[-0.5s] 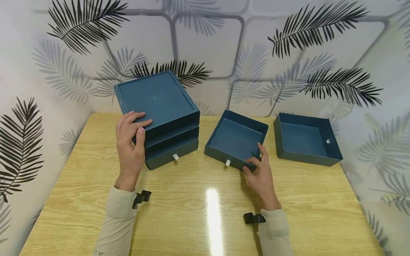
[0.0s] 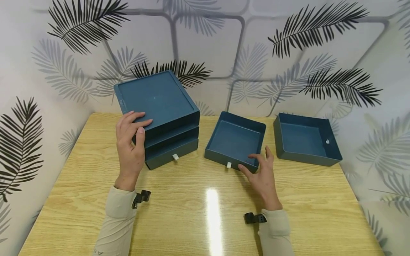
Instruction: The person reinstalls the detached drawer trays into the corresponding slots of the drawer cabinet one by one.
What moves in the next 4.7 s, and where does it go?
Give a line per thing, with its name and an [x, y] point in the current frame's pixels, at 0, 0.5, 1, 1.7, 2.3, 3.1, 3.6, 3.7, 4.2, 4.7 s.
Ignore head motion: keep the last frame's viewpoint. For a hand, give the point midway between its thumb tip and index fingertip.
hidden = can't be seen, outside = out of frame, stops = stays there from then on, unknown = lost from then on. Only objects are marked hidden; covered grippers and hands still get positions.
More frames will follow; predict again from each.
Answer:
dark blue plastic drawer tray with white pull tab: [235, 142] [235, 142] [236, 142] [234, 142] [232, 145] [232, 148] [230, 153] [230, 153] [228, 156] [230, 158]
right hand: [241, 160] [242, 165] [247, 164] [248, 165] [247, 169] [248, 174] [246, 178] [246, 178] [245, 180] [248, 184]

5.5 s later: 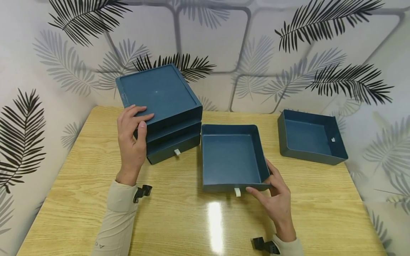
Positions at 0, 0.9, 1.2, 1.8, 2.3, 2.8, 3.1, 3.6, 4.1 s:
dark blue plastic drawer tray with white pull tab: [233, 158] [233, 160] [230, 161] [223, 164] [220, 164] [218, 164] [215, 164] [212, 163] [206, 163]
right hand: [251, 185] [251, 186] [250, 187] [244, 189] [243, 190] [240, 190] unknown

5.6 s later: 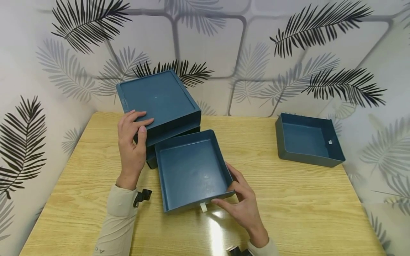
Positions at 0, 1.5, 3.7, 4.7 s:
dark blue plastic drawer tray with white pull tab: [192, 171] [185, 173] [181, 170] [180, 168]
right hand: [220, 194] [215, 194] [209, 187] [207, 183]

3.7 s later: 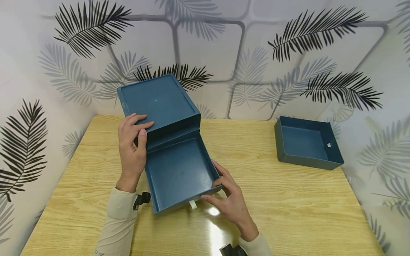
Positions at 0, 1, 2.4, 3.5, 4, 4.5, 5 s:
dark blue plastic drawer tray with white pull tab: [181, 173] [180, 171] [180, 168] stops
right hand: [209, 189] [207, 185] [204, 175] [205, 164] stops

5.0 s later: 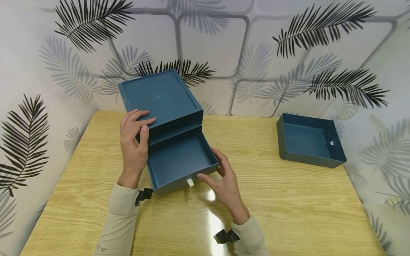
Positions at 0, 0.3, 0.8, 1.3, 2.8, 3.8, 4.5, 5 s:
dark blue plastic drawer tray with white pull tab: [181, 161] [181, 161] [181, 160] [181, 159] [179, 156] [179, 155] stops
right hand: [206, 158] [206, 158] [205, 156] [204, 154] [202, 147] [201, 145] [199, 142] [198, 141]

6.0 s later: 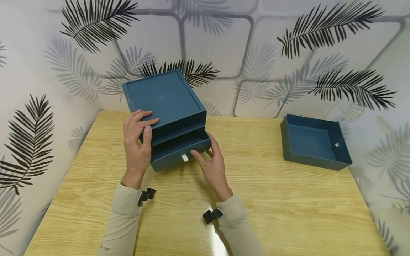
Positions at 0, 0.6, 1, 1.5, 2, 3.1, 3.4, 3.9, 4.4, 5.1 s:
dark blue plastic drawer tray with white pull tab: [180, 151] [180, 150] [179, 149] [180, 148] [179, 147] [179, 145] stops
right hand: [200, 140] [199, 138] [199, 137] [200, 137] [201, 138] [201, 138] [201, 138] [200, 137] [200, 138] [205, 147]

